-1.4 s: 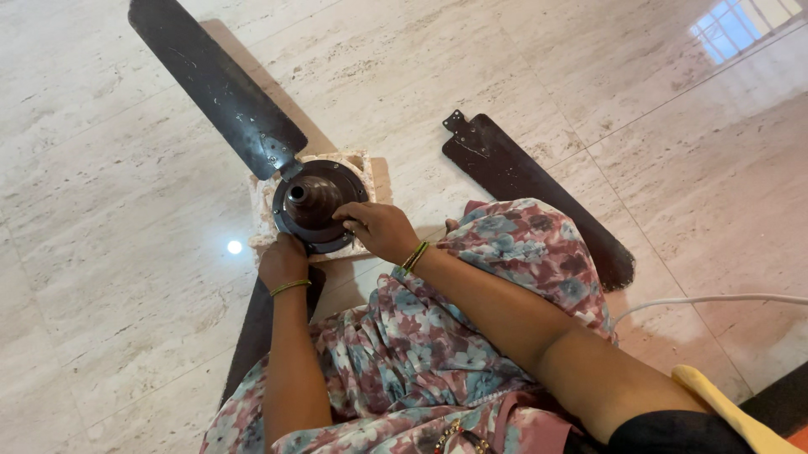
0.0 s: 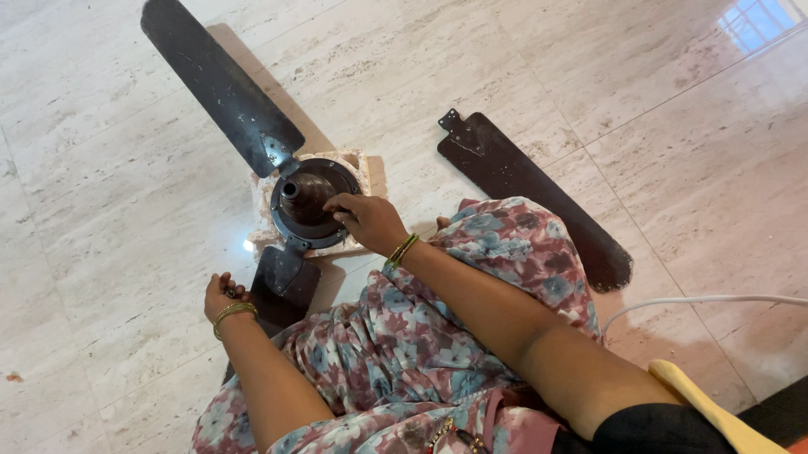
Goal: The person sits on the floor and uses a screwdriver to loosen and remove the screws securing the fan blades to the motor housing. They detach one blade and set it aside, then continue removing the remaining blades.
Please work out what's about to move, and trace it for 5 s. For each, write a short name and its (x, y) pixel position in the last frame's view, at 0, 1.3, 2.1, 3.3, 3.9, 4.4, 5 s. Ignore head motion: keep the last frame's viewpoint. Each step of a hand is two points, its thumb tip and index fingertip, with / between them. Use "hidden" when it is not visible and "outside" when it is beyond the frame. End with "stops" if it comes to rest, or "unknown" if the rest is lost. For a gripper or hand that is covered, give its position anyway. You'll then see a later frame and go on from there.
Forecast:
dark brown fan blade: (269, 309) (185, 304) (124, 343) (339, 162) (557, 155) (546, 191) (536, 183)
black-handled screwdriver: hidden hidden hidden (503, 171) (636, 248) hidden hidden
left hand: (215, 278)/(225, 280) (167, 299)/(163, 311) (57, 433)/(101, 431) (160, 288)/(190, 284) (176, 273)/(196, 274) (182, 274)/(200, 276) (200, 272)/(215, 272)
right hand: (335, 216)/(327, 207) (347, 209)/(340, 202) (333, 214)/(327, 200) (511, 96)/(505, 112) (698, 206)/(676, 193) (662, 223)/(644, 215) (623, 230)/(644, 254)

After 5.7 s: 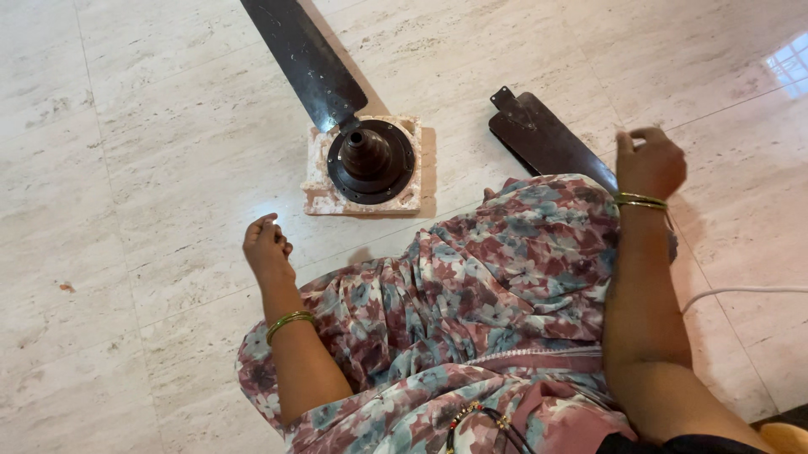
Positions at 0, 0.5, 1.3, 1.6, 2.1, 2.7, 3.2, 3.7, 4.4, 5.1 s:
dark brown fan blade: (304, 53) (304, 53) (304, 53) (304, 53) (304, 53) (304, 53) (304, 53) (258, 168) (288, 241) (279, 264)
round fan motor housing: (370, 160) (370, 160) (370, 160) (370, 160) (370, 160) (389, 153) (396, 151) (424, 152) (432, 143) (424, 151)
white foam block: (364, 170) (364, 170) (364, 170) (364, 170) (364, 170) (384, 164) (391, 162) (416, 163) (436, 159) (429, 166)
black-handled screwdriver: hidden (436, 206) (428, 187) (422, 189) (434, 163) (452, 143) (452, 143) (455, 139) (458, 135) (448, 143)
left hand: (273, 221)/(278, 216) (432, 221)/(427, 207) (399, 209)/(398, 218) (389, 205)/(386, 218) (385, 198)/(377, 222) (363, 205)/(357, 195) (368, 213)/(371, 199) (461, 219)/(456, 211) (516, 187)/(502, 170) (328, 198)/(315, 212)
right hand: (625, 135)/(635, 137) (444, 162)/(436, 187) (445, 143)/(437, 157) (427, 161)/(430, 176) (454, 129)/(444, 154) (468, 114)/(460, 137) (466, 115)/(461, 137) (469, 114)/(464, 133) (471, 115)/(467, 132) (460, 123)/(458, 138)

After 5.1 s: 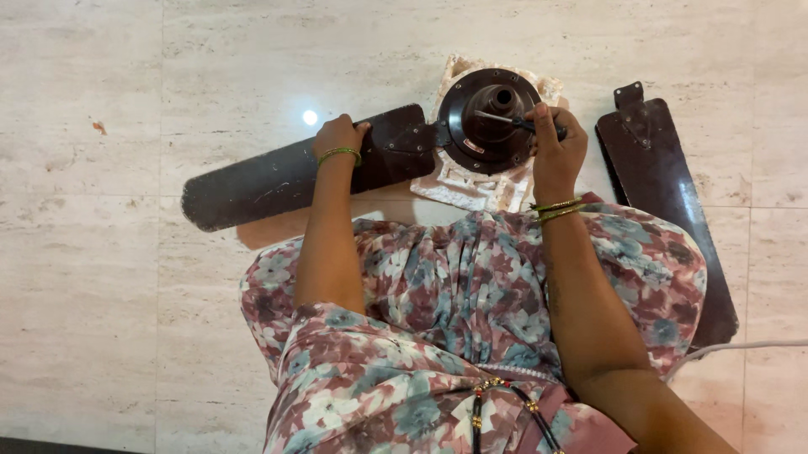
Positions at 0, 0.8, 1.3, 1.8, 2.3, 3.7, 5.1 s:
dark brown fan blade: (309, 169) (311, 192) (291, 189) (288, 184) (290, 185) (305, 197) (304, 198)
round fan motor housing: (490, 120) (481, 109) (463, 106) stops
white foam block: (487, 137) (487, 135) (470, 130) stops
black-handled screwdriver: (519, 122) (483, 130) (468, 130) (462, 128) (461, 128) (446, 132) (434, 118)
left hand: (368, 128)/(349, 137) (382, 176)/(363, 174) (396, 162)/(379, 159) (400, 159)/(383, 155) (402, 160)/(384, 157) (404, 164)/(387, 161) (438, 143)/(436, 124)
right hand: (543, 106)/(531, 121) (468, 130)/(479, 123) (463, 124)/(468, 121) (457, 127)/(462, 122) (458, 129)/(460, 115) (439, 120)/(447, 119) (431, 96)/(419, 77)

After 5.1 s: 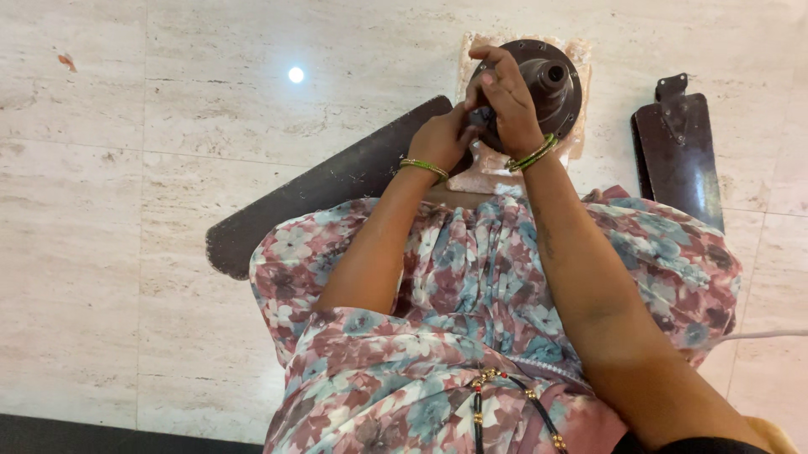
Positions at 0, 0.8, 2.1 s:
black-handled screwdriver: (477, 101) (475, 89) (387, 8)
left hand: (475, 129)/(473, 107) (480, 122)/(469, 118) (400, 34)/(381, 29)
right hand: (485, 77)/(472, 53) (480, 129)/(496, 86) (519, 72)/(514, 65)

